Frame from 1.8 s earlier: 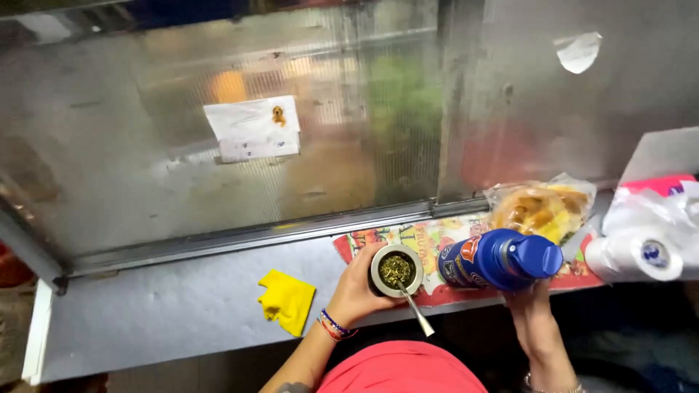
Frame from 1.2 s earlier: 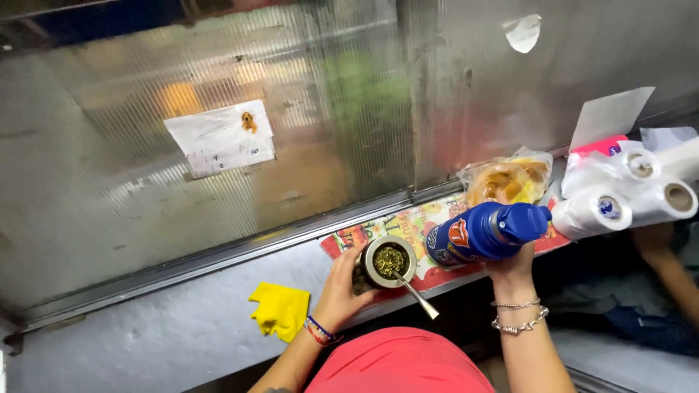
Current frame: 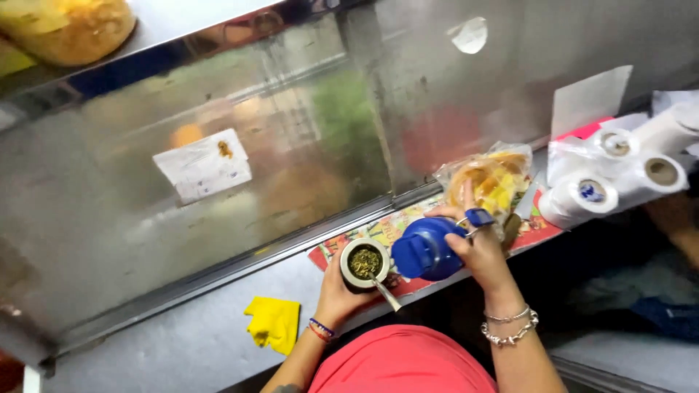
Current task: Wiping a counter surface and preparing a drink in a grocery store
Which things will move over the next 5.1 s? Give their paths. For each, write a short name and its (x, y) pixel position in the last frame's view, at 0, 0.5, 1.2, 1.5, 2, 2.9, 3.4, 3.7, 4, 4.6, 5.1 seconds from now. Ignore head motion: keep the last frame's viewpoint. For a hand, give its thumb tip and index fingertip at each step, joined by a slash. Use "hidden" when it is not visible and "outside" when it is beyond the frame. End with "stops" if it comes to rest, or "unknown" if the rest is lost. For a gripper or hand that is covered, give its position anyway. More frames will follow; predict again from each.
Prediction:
mate cup with metal straw: (364, 264) (374, 261) (389, 256) stops
blue thermos with stickers: (431, 249) (458, 257) (482, 258) (491, 260) (498, 269) (501, 273) (489, 273) (476, 269) (474, 264) (479, 267) (481, 268)
left hand: (382, 293)/(349, 239) (390, 285)/(365, 243) (397, 282)/(381, 243) (388, 281)/(380, 244) stops
right hand: (445, 236)/(430, 207) (464, 243)/(503, 194) (489, 243)/(519, 203) (501, 245)/(492, 224) (507, 254)/(494, 238) (508, 260)/(494, 245) (495, 257)/(528, 218) (477, 252)/(511, 211) (479, 247)/(495, 213) (484, 251)/(504, 211) (485, 253)/(475, 235)

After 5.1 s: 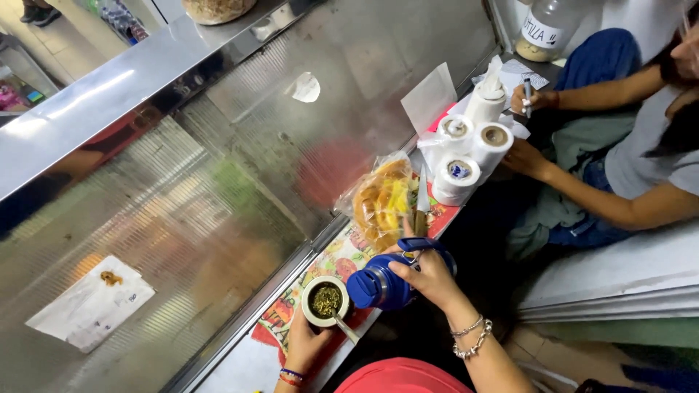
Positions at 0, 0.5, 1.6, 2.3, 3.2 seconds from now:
blue thermos with stickers: (396, 278) (392, 272) (359, 248) (349, 251) (369, 269)
left hand: (334, 323)/(319, 292) (336, 326)/(316, 293) (324, 341)/(307, 308) stops
right hand: (391, 264)/(383, 250) (381, 266)/(403, 210) (328, 295)/(323, 219) (321, 297)/(311, 216) (345, 279)/(360, 208)

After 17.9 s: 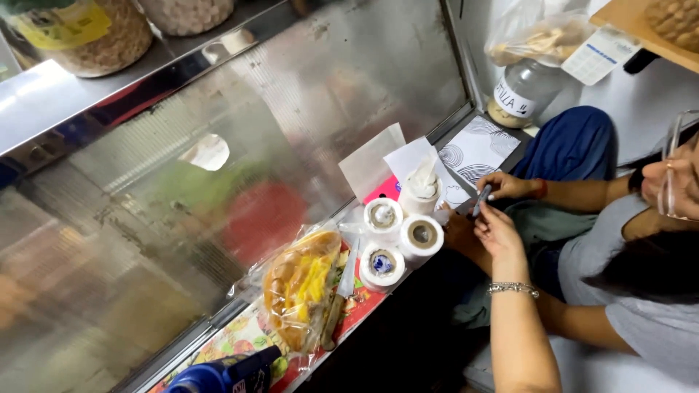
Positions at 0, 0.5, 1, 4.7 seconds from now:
right hand: (478, 199)/(479, 206) (501, 243)/(488, 249) (414, 358)/(414, 366) outside/(258, 385)

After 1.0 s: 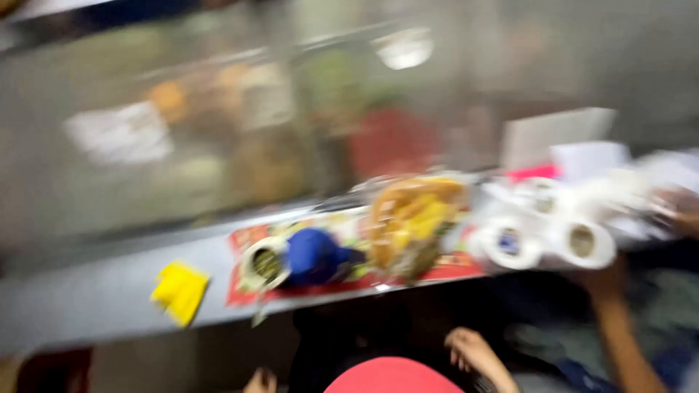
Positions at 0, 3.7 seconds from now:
mate cup with metal straw: (265, 264) (240, 322)
right hand: (454, 337)/(451, 343) (330, 296)/(326, 274)

